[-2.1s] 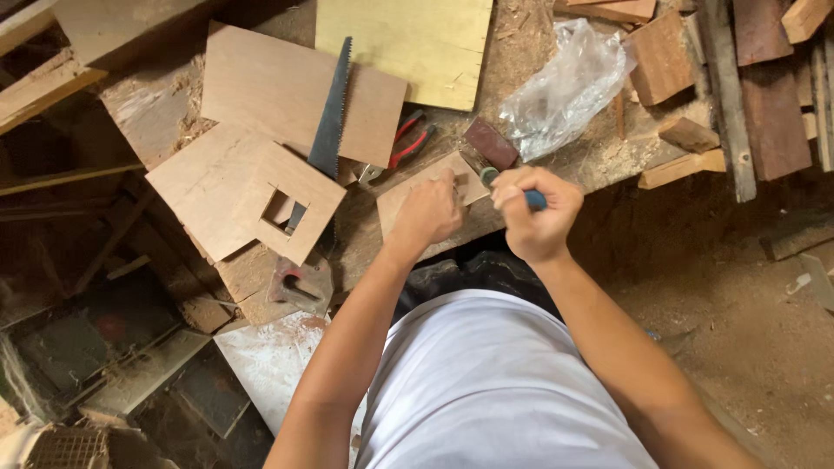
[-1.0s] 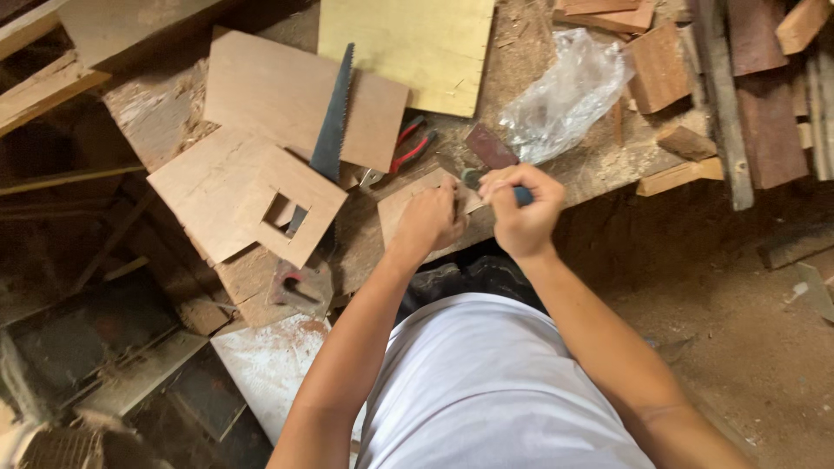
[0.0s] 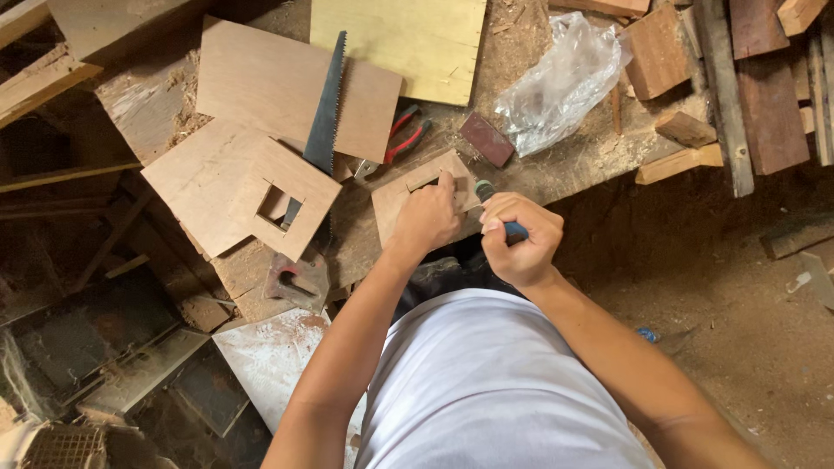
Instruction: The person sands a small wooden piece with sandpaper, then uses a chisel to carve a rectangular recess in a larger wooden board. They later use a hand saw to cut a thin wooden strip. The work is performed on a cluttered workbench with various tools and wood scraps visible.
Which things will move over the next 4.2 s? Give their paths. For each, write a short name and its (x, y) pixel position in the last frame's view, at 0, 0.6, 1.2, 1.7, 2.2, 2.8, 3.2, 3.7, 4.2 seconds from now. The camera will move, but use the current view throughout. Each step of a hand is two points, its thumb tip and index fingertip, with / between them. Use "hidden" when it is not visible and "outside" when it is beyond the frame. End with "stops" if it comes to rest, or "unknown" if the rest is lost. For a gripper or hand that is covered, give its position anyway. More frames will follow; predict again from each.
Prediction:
blue-capped chisel: (495, 206) (461, 208) (503, 174) (513, 154) (530, 164) (505, 169) (510, 177) (506, 172) (500, 173)
left hand: (454, 208)/(444, 190) (451, 211)/(450, 192) (469, 221)/(454, 192) (460, 206)/(456, 198) (460, 191)/(454, 182) (459, 184)/(446, 178) (452, 187)/(444, 178) stops
right hand: (491, 214)/(493, 226) (430, 222)/(439, 222) (502, 177)/(497, 184) (523, 145)/(511, 147) (579, 156)/(543, 177) (524, 159)/(500, 179) (531, 165)/(509, 184) (533, 168)/(507, 184) (526, 175)/(501, 190)

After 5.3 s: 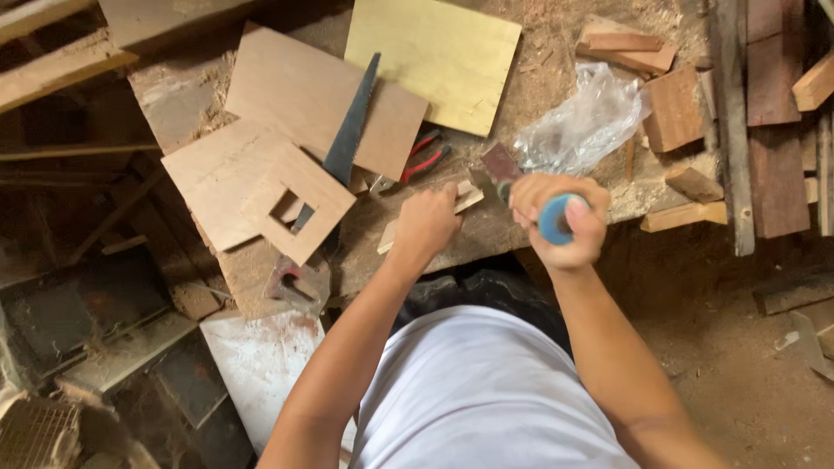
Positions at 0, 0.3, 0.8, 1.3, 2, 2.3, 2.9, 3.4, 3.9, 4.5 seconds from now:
blue-capped chisel: (524, 201) (524, 201) (537, 193) (540, 204) (515, 208) (509, 210) (504, 207) (517, 208) (524, 219) (517, 215)
small plywood square with cutout: (430, 214) (426, 213) (415, 179) (410, 173) (437, 211) (429, 208) (431, 210) stops
left hand: (455, 208)/(448, 195) (456, 211)/(446, 194) (436, 160)/(406, 143) (444, 161)/(435, 144) (465, 221)/(476, 204) (457, 216)/(460, 204) stops
right hand: (555, 198)/(525, 209) (562, 189)/(528, 204) (590, 181)/(558, 192) (591, 194)/(558, 205) (531, 220)/(508, 228) (531, 219)/(505, 225) (523, 205)/(501, 211) (538, 211)/(513, 217) (554, 218)/(525, 221) (546, 212)/(519, 222)

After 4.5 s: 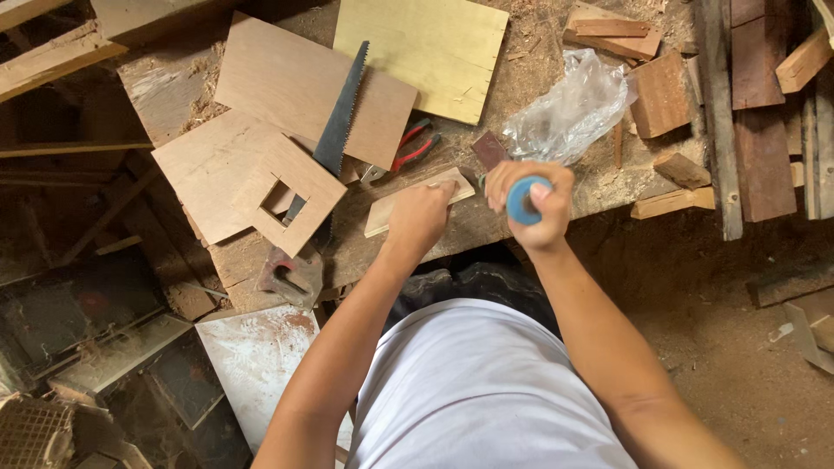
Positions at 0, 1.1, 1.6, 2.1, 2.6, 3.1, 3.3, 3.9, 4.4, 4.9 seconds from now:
blue-capped chisel: (503, 190) (470, 216) (530, 180) (503, 146) (487, 112) stops
small plywood square with cutout: (420, 201) (414, 199) (401, 195) (394, 240) (396, 289) (373, 314) (374, 303) (373, 294) (368, 285) (375, 282)
small plywood square with cutout: (288, 197) (288, 197) (288, 197) (288, 197) (288, 197) (288, 197) (288, 197) (302, 217) (200, 342) (172, 371)
hand saw: (325, 167) (325, 167) (325, 167) (325, 167) (325, 167) (359, 150) (371, 134) (339, 218) (291, 271) (302, 290)
left hand: (447, 204)/(448, 192) (437, 214)/(446, 180) (406, 204)/(406, 185) (359, 220)/(373, 227) (355, 305)/(374, 296) (346, 335)/(370, 321) (360, 311)/(372, 303) (332, 288)/(344, 288) (343, 284)/(353, 281) (347, 273)/(354, 274)
right hand: (532, 187)/(506, 200) (465, 238)/(458, 234) (524, 191)/(515, 190) (444, 177)/(451, 167) (422, 246)/(415, 241) (364, 254)/(347, 233) (371, 247)/(367, 214) (376, 243)/(369, 212) (350, 263)/(357, 249) (400, 239)/(405, 236)

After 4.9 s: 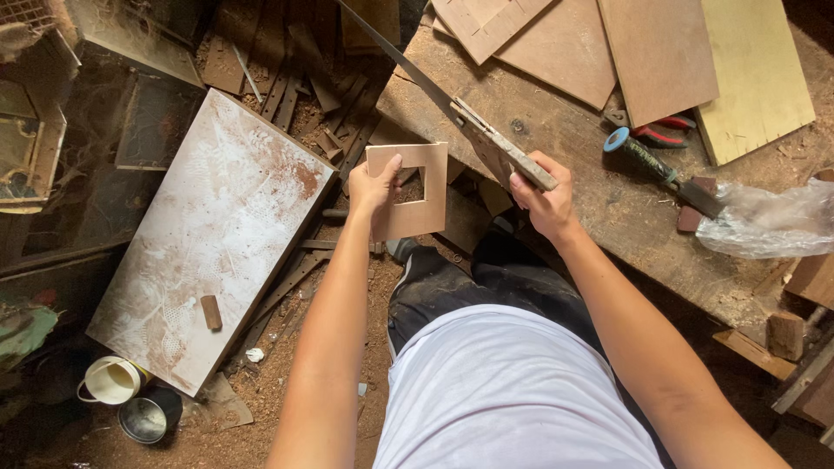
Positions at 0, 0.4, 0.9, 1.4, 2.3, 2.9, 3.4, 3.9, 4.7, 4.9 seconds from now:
small plywood square with cutout: (407, 190) (411, 175) (430, 163) (439, 159) (467, 160) (461, 156) (406, 170) (384, 176) stops
hand saw: (456, 111) (475, 100) (495, 80) (514, 62) (492, 87) (495, 90) (487, 94) (440, 129) (426, 141) (429, 144)
left hand: (399, 158)/(395, 165) (404, 157)/(403, 168) (464, 198)/(440, 167) (391, 141)/(415, 147) (435, 189)/(431, 192) (426, 176)/(417, 177) (400, 175)/(381, 185) (371, 169)/(353, 165) (377, 154)/(355, 166) (375, 154)/(355, 164)
right hand: (510, 176)/(515, 179) (526, 180)/(531, 182) (533, 177)/(538, 180) (528, 156)/(533, 161) (516, 170)/(522, 173) (516, 173)/(523, 176) (518, 175)/(525, 179) (509, 198)/(516, 199) (506, 209)/(519, 211) (513, 208)/(526, 209)

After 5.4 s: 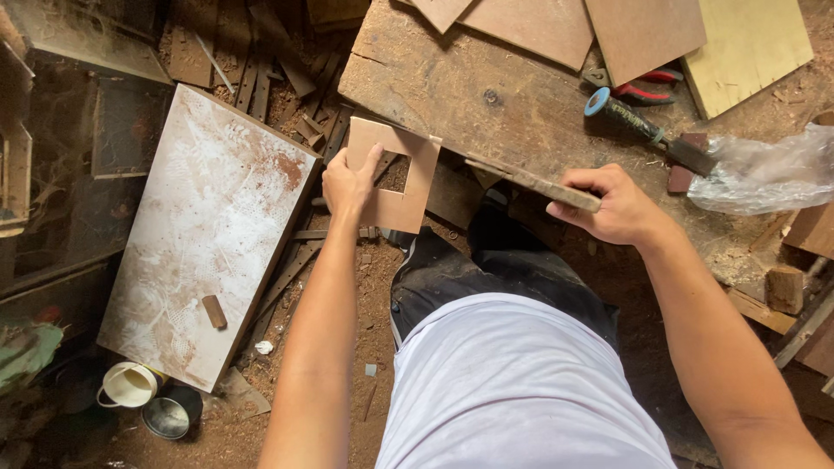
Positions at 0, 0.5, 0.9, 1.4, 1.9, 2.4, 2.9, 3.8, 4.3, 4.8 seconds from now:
small plywood square with cutout: (391, 175) (387, 174) (369, 150) (413, 109) (479, 107) (518, 87) (521, 91) (483, 33) (478, 1) outside
hand saw: (463, 156) (435, 148) (455, 140) (476, 105) (519, 71) (562, 69) (548, 44) (543, 35) (539, 39) (526, 39)
left hand: (380, 147)/(364, 157) (378, 147)/(364, 158) (353, 125)/(341, 134) (403, 105)/(387, 106) (480, 136)/(476, 128) (518, 107)/(509, 125) (525, 106)/(518, 113) (496, 34)/(495, 33) (500, 5)/(481, 22) outside
right hand: (549, 211)/(563, 206) (513, 216)/(522, 208) (549, 233)/(570, 226) (566, 218)/(592, 211) (593, 201)/(615, 194) (653, 196)/(667, 180) (618, 165)/(642, 165) (574, 156)/(581, 155) (551, 145)/(561, 165) (535, 123)/(539, 152)

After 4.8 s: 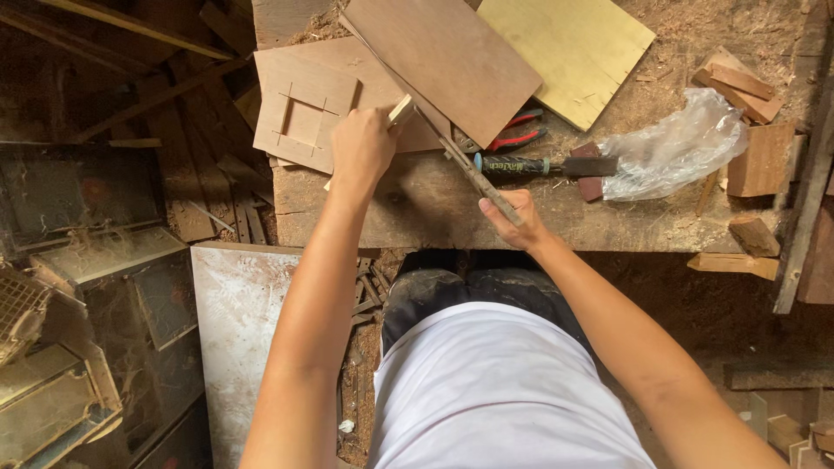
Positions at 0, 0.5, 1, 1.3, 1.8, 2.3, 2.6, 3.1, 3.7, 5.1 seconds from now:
small plywood square with cutout: (374, 141) (359, 151) (351, 137) (353, 148) (353, 153) (410, 178) (438, 159) (480, 155) (549, 185) (379, 164)
hand saw: (443, 141) (427, 146) (428, 141) (420, 130) (450, 131) (493, 114) (533, 116) (597, 149) (689, 161) (444, 158)
rectangular brown plywood board: (440, 56) (440, 56) (440, 56) (440, 56) (405, 61) (423, 57) (409, 47) (438, 59) (581, 71) (583, 77)
left hand: (396, 122)/(395, 112) (391, 135)/(386, 121) (380, 118)/(369, 123) (387, 128)/(380, 128) (384, 137)/(379, 128) (421, 162)/(414, 161) (427, 118)/(417, 128) (460, 129)/(463, 140) (569, 156)/(551, 169) (407, 145)/(409, 130)
right hand: (482, 201)/(498, 218) (471, 204)/(491, 218) (472, 213)/(486, 226) (458, 191)/(475, 204) (483, 200)/(501, 215) (507, 196)/(517, 206) (536, 204)/(544, 217) (579, 236)/(582, 251) (642, 239)/(637, 256) (475, 225)/(491, 241)

